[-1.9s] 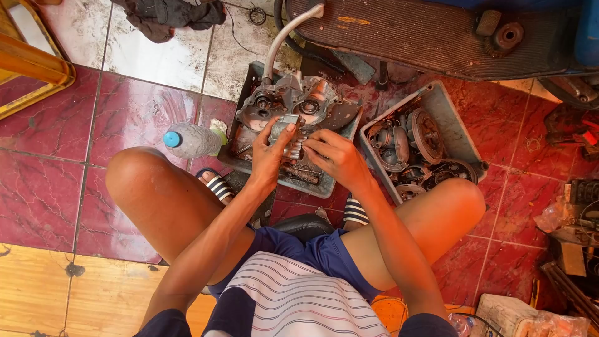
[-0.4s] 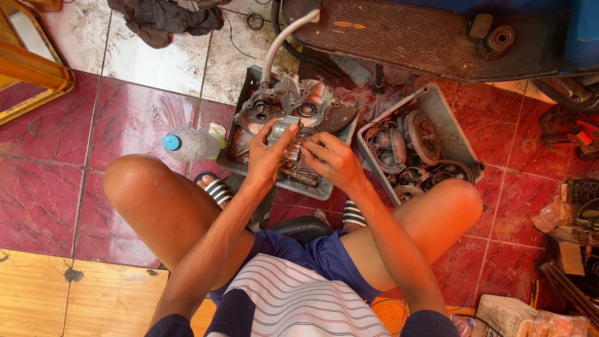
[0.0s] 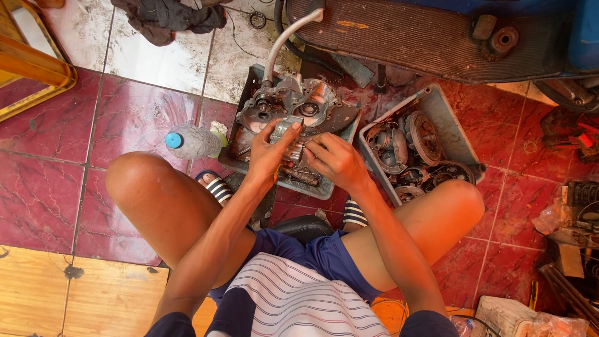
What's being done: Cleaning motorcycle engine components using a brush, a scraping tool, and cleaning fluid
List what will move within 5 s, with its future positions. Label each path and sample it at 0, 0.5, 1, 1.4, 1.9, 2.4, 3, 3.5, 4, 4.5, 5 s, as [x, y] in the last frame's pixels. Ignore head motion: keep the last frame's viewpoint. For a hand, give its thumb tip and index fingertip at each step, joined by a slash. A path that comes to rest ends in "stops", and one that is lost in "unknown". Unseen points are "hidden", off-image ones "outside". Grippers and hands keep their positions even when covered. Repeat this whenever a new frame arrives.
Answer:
small grey metal carburetor body: [289, 137] [291, 130] [291, 131] [283, 137] [279, 169] [273, 162] [261, 135] [245, 154] [242, 146] stops
left hand: [300, 123]/[287, 120] [294, 122]/[281, 110] [297, 121]/[287, 111] [280, 116]/[283, 116] [278, 154]/[282, 159] [275, 154]/[271, 159] [256, 132]/[266, 127] [242, 152]/[242, 155] [245, 142]/[240, 145] [237, 143]/[235, 150] [235, 148]/[233, 152]
right hand: [305, 148]/[307, 148] [313, 145]/[310, 142] [312, 144]/[310, 143] [303, 146]/[298, 135] [289, 167]/[283, 157] [282, 159]/[281, 151] [281, 139]/[274, 126] [258, 159]/[256, 155] [256, 164]/[261, 164] [256, 160]/[257, 163] [264, 161]/[267, 162]

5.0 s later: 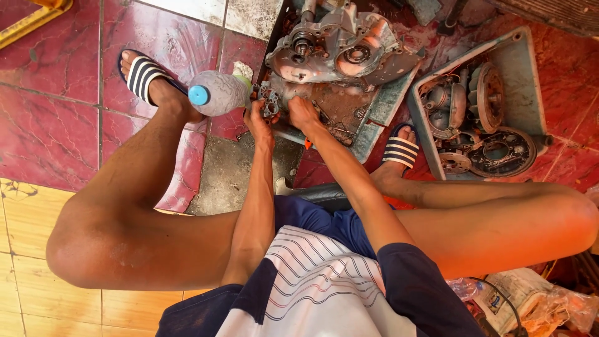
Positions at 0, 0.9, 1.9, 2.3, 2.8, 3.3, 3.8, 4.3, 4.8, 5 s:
small grey metal carburetor body: [269, 103] [329, 102] [300, 105] [302, 103] [303, 104] [304, 107] [306, 108] [308, 110] [310, 111] [313, 111]
long thin metal scraping tool: hidden hidden hidden hidden hidden [364, 104] [330, 134] [336, 135] [347, 130] [352, 127]
left hand: [262, 100]/[260, 104] [329, 94]/[316, 101] [292, 95]/[304, 105] [296, 96]/[304, 107] [296, 96]/[303, 107] [298, 96]/[307, 105] [298, 96]/[306, 104] [302, 97]/[309, 107] [305, 101]/[311, 111] [308, 101]/[313, 111]
right hand: [292, 114]/[295, 115] [377, 81]/[378, 68] [379, 92]/[381, 95] [375, 81]/[376, 82] [382, 93]/[381, 93] [375, 109]/[373, 105] [336, 134]/[332, 133] [349, 135]/[345, 135] [358, 137]/[357, 139] [360, 134]/[359, 136]

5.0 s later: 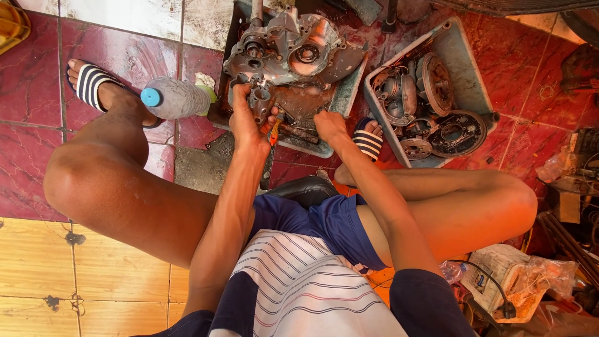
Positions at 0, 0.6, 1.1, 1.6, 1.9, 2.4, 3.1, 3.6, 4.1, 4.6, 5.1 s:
small grey metal carburetor body: [258, 95] [260, 97] [278, 98] [290, 92] [292, 109] [292, 116] [285, 115] [284, 114] [287, 115] [285, 115] [294, 114]
long thin metal scraping tool: [311, 119] [323, 107] [332, 88] [363, 66] [352, 82] [346, 93] [349, 90] [355, 83] [359, 76] [363, 70] [361, 75]
left hand: [249, 84]/[260, 96] [253, 84]/[262, 96] [278, 84]/[280, 92] [290, 95]/[303, 61] [279, 124]/[308, 76] [278, 127]/[306, 79] [272, 126]/[303, 74] [270, 124]/[301, 74] [275, 125]/[303, 75] [274, 123]/[300, 75] [277, 126]/[311, 77]
right hand: [323, 128]/[323, 130] [318, 106]/[312, 104] [344, 86]/[336, 82] [369, 61]/[362, 60] [361, 79]/[351, 77] [355, 88]/[346, 88] [360, 86]/[351, 86] [365, 80]/[357, 79] [368, 71]/[361, 73] [373, 63]/[366, 65] [370, 68]/[363, 70]

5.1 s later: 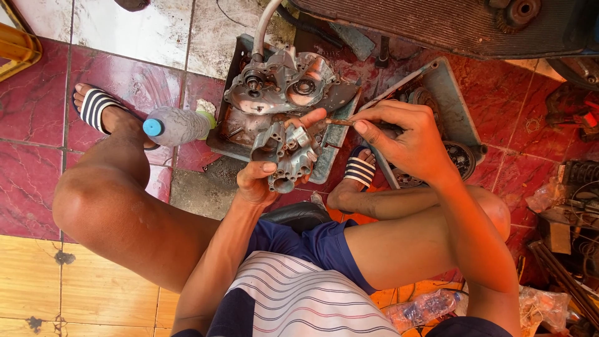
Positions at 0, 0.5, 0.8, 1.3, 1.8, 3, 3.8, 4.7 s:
small grey metal carburetor body: [285, 155] [288, 156] [290, 156] [296, 162] [264, 147] [250, 133] [243, 130] [283, 141]
long thin metal scraping tool: [348, 123] [344, 123] [365, 107] [337, 133] [332, 116] [347, 88] [440, 112] [370, 101]
left hand: [269, 168]/[303, 121] [280, 167]/[306, 123] [281, 167]/[308, 124] [286, 177]/[298, 152] [257, 161]/[275, 118] [232, 132]/[246, 107] [223, 125]/[245, 101] [273, 123]/[289, 125]
right hand: [356, 117]/[350, 118] [354, 118]/[346, 119] [350, 128]/[350, 110] [328, 141]/[326, 134] [326, 120]/[323, 116] [358, 105]/[351, 108] [406, 143]/[419, 119] [328, 117]/[335, 108]

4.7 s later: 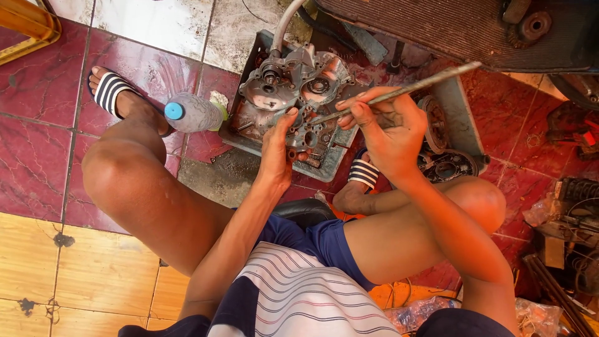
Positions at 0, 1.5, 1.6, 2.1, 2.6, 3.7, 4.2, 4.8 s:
long thin metal scraping tool: [395, 93] [371, 97] [371, 99] [368, 89] [371, 90] [379, 95] stops
left hand: [294, 112]/[307, 117] [293, 113]/[302, 123] [292, 113]/[302, 123] [293, 113]/[302, 124] [294, 115]/[302, 125] stops
right hand: [354, 106]/[360, 98] [339, 107]/[343, 103] [338, 107]/[343, 103] [344, 101]/[351, 83] [359, 91]/[372, 73] [361, 94]/[374, 89] stops

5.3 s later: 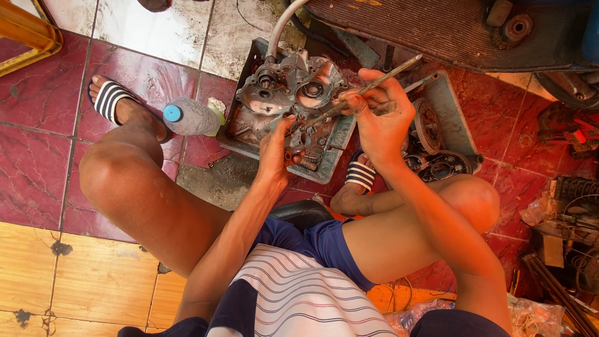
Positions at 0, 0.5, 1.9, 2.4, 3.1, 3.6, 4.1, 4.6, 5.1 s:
long thin metal scraping tool: [363, 91] [361, 90] [363, 88] [363, 88] [364, 90] [365, 91] [364, 90] [341, 110] [307, 132]
right hand: [349, 94]/[362, 71] [348, 93]/[358, 79] [354, 87]/[364, 67] [363, 86]/[368, 70] [363, 86]/[368, 62] [366, 88]/[373, 59] [370, 82]/[370, 57] [325, 109]/[331, 103] [306, 132]/[303, 129]

